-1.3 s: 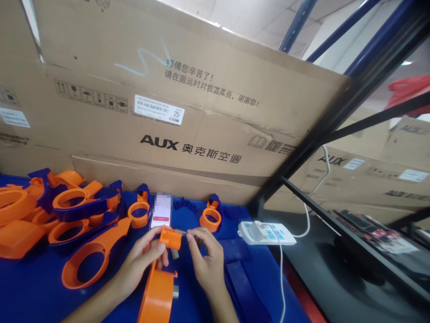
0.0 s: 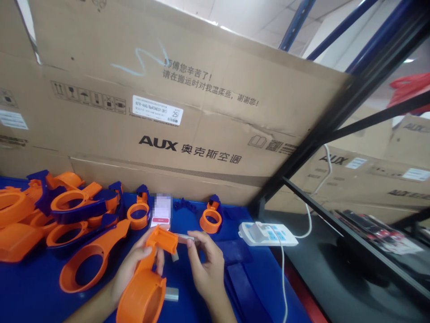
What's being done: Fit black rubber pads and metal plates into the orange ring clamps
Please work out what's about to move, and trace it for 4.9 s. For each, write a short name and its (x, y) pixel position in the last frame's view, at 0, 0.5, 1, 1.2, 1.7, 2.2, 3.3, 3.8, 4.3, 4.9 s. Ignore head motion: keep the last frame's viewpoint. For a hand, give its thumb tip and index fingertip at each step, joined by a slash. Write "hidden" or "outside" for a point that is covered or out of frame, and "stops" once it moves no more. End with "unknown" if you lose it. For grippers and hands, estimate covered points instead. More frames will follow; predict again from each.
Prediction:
orange ring clamp: (147, 278) (145, 279) (144, 274) (145, 275) (146, 276) (145, 276) (155, 278) (124, 260) (136, 263) (150, 266)
thin metal plate: (185, 237) (181, 236) (188, 233) (185, 234) (185, 233) (184, 237) (168, 230) (147, 212) (152, 215) (158, 218)
black rubber pad: hidden hidden hidden hidden hidden hidden hidden (163, 238) (164, 238) (173, 234)
left hand: (153, 243)/(167, 238) (153, 242)/(164, 254) (156, 235)/(161, 228) (158, 236)/(162, 230) (159, 235)/(163, 228) (160, 235)/(164, 232) (162, 237)/(167, 228) (143, 212)/(145, 231) unknown
right hand: (190, 240)/(187, 235) (181, 241)/(179, 230) (190, 236)/(188, 238) (187, 237)/(186, 242) (186, 236)/(184, 242) (186, 239)/(184, 252) (182, 240)/(176, 235) (186, 236)/(181, 228) (171, 245)/(167, 233) (179, 238)/(175, 230)

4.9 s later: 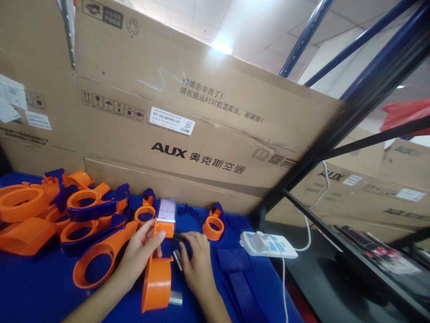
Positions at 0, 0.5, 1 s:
orange ring clamp: (157, 267) (161, 278) (159, 281)
thin metal plate: (165, 222) (176, 234) (177, 236)
left hand: (165, 230)/(164, 223) (177, 246)/(177, 234) (176, 245)/(177, 233)

